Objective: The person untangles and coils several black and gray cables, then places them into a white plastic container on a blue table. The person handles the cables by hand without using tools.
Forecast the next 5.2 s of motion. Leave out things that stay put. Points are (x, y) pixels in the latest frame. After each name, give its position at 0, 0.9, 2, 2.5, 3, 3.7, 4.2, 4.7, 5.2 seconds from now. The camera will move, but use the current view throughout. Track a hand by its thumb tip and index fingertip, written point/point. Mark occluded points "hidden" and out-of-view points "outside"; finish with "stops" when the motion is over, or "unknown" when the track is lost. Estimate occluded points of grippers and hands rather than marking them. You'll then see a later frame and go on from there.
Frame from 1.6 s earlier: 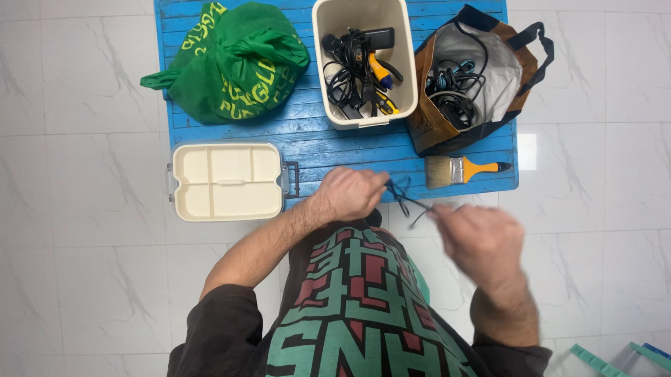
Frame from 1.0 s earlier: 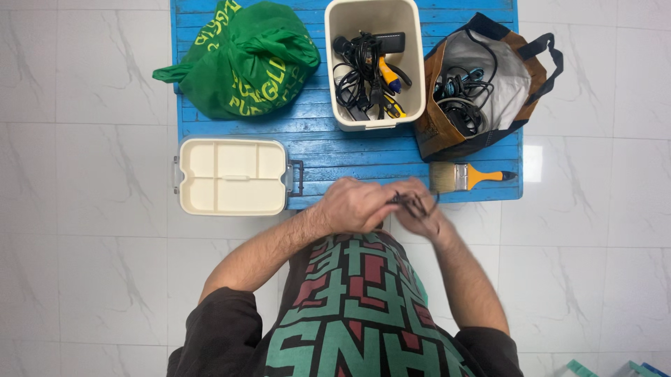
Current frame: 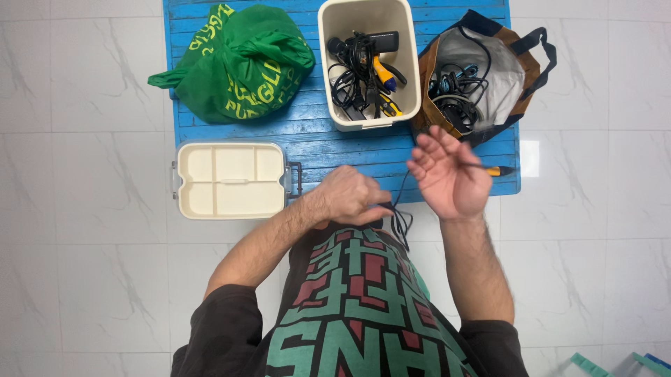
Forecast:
thin black cable with clear plug: (398, 218) (382, 151) (387, 146) (386, 144) (385, 136) (418, 216) (399, 191) (404, 225) (406, 191)
left hand: (389, 216)/(383, 202) (373, 153)/(374, 133) (363, 134)/(373, 147) (368, 138)/(372, 134) (363, 137)/(373, 133) (407, 212)/(407, 201) (385, 168)/(394, 173) (396, 204)/(397, 209) (385, 179)/(391, 183)
right hand: (468, 147)/(438, 130) (388, 231)/(385, 219) (398, 216)/(405, 198) (386, 233)/(385, 227) (396, 234)/(400, 221) (480, 140)/(460, 138) (410, 211)/(407, 178) (435, 217)/(417, 192) (390, 201)/(396, 181)

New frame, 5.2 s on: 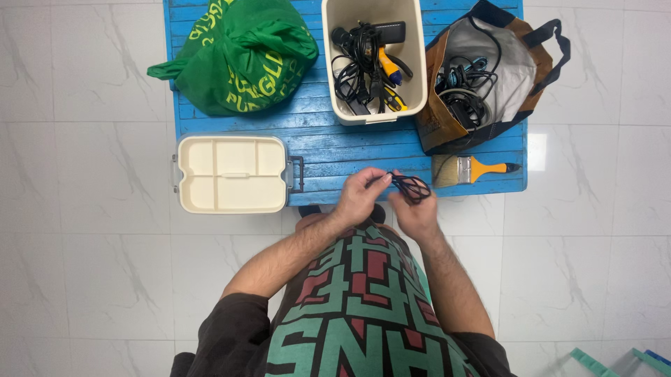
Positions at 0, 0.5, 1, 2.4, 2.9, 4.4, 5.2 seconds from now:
thin black cable with clear plug: (407, 186) (417, 180) (413, 201) (397, 174) (391, 167) (380, 160) (374, 154)
left hand: (385, 175)/(391, 179) (397, 183)/(403, 187) (397, 201)/(400, 210) (381, 165)/(382, 160) (376, 155)/(380, 157) (362, 159)/(361, 144) (359, 162)/(355, 143)
right hand: (391, 197)/(395, 176) (407, 181)/(403, 178) (410, 187)/(404, 175) (380, 219)/(379, 214) (382, 221)/(386, 207) (392, 206)/(389, 213) (369, 197)/(366, 194)

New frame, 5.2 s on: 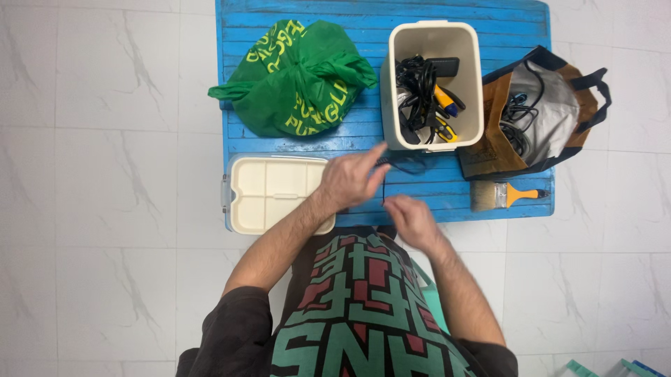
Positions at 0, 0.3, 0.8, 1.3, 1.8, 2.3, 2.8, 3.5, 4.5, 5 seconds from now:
thin black cable with clear plug: (398, 163) (420, 188) (470, 243) (471, 203) (516, 273) (505, 223) (465, 242) (431, 106) (495, 200) (445, 115)
left hand: (386, 170)/(383, 151) (401, 181)/(398, 170) (449, 245)/(443, 226) (471, 195)/(479, 174) (494, 272)/(489, 244) (488, 230)/(487, 215) (447, 236)/(444, 233) (423, 116)/(420, 108) (461, 197)/(464, 176) (448, 132)/(450, 117)
right hand: (388, 205)/(384, 202) (440, 222)/(446, 219) (475, 191)/(474, 186) (452, 271)/(446, 260) (594, 237)/(603, 167) (478, 217)/(528, 205) (442, 212)/(528, 209) (440, 204)/(432, 191) (631, 117)/(609, 94) (498, 132)/(491, 132)

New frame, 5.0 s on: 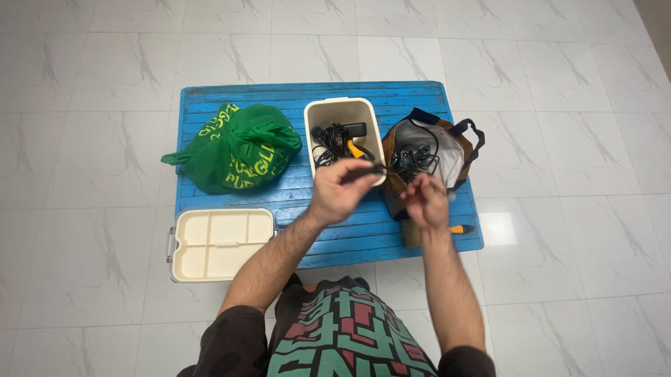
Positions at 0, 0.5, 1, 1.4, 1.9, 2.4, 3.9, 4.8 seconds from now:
thin black cable with clear plug: (377, 171) (412, 209) (365, 164) (396, 200) (382, 181) (416, 244) (407, 200) (398, 183)
left hand: (373, 180)/(373, 169) (396, 210)/(398, 198) (360, 173)/(360, 163) (385, 205)/(383, 194) (378, 191)/(377, 186) (412, 253)/(411, 244) (389, 183)/(389, 180) (366, 170)/(368, 164)
right hand: (428, 180)/(423, 182) (458, 219)/(463, 216) (408, 193)/(409, 199) (414, 211)/(426, 209) (403, 199)/(404, 199) (437, 218)/(441, 213) (410, 183)/(415, 171) (420, 146)/(416, 147)

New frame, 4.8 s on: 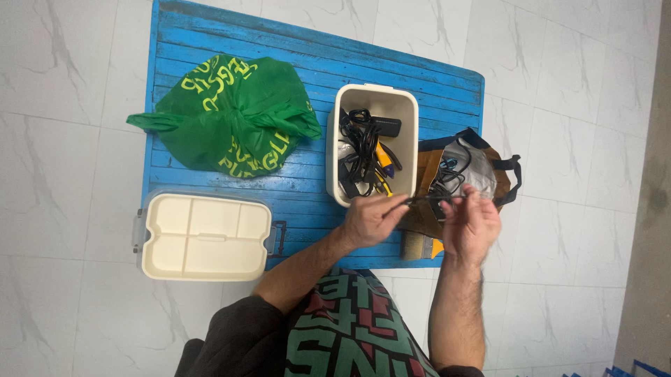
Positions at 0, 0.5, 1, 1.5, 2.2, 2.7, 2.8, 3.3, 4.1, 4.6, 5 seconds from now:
thin black cable with clear plug: (419, 199) (359, 165) (347, 144) stops
black power adapter with cord: (436, 204) (436, 204) (436, 204) (443, 205) (434, 194) (509, 225) (521, 234) (475, 228) (588, 256) (562, 237) (573, 241)
gray cable: (438, 188) (438, 188) (438, 188) (438, 188) (438, 188) (484, 228) (492, 235) (461, 222) (601, 294) (574, 280) hidden
blue and black coiled cable: (449, 170) (449, 170) (449, 170) (449, 170) (449, 170) (449, 170) (449, 170) (449, 170) (449, 170) (463, 140) (487, 118)
left hand: (403, 207)/(406, 196) (360, 170)/(358, 163) (388, 165)/(366, 125) (412, 236)/(415, 233) (434, 244)/(440, 224) (467, 237)/(467, 209) (470, 237)/(470, 206) (451, 198)/(450, 189) (458, 195)/(455, 168) (526, 193)/(503, 196) (565, 165)/(521, 170)
right hand: (472, 195)/(468, 196) (390, 208)/(381, 204) (439, 237)/(446, 225) (452, 212)/(452, 203) (435, 207)/(446, 196) (503, 229)/(517, 211) (517, 236)/(532, 217) (482, 232)/(492, 211) (630, 264)/(634, 236) (599, 241)/(611, 212) (590, 234)/(600, 212)

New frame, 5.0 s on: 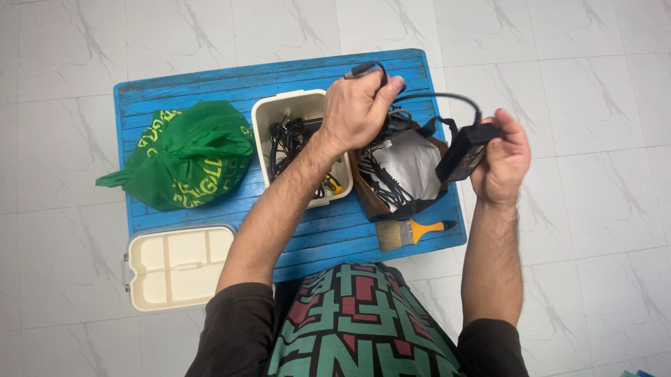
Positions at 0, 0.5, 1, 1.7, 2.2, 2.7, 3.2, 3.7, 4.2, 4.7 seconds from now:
black power adapter with cord: (467, 152) (486, 154) (488, 167) (457, 169) (407, 171) (410, 183) (367, 240) (345, 257) (397, 304) (374, 286)
blue and black coiled cable: (365, 71) hidden hidden (381, 167) stops
left hand: (399, 80)/(376, 102) (382, 181)/(401, 139) (430, 153)/(428, 135) (390, 61)/(393, 55) (399, 137)/(403, 99) (393, 171)/(408, 149) (357, 222)/(326, 228) (309, 201)/(324, 207) (381, 302)/(386, 252) (375, 279)/(379, 263)
right hand: (491, 140)/(496, 114) (530, 138)/(529, 109) (544, 140)/(524, 114) (485, 148)/(475, 131) (439, 159)/(417, 144) (430, 201)/(420, 176) (402, 247)/(408, 256) (394, 303)/(391, 305) (387, 348)/(429, 325) (375, 286)/(384, 266)

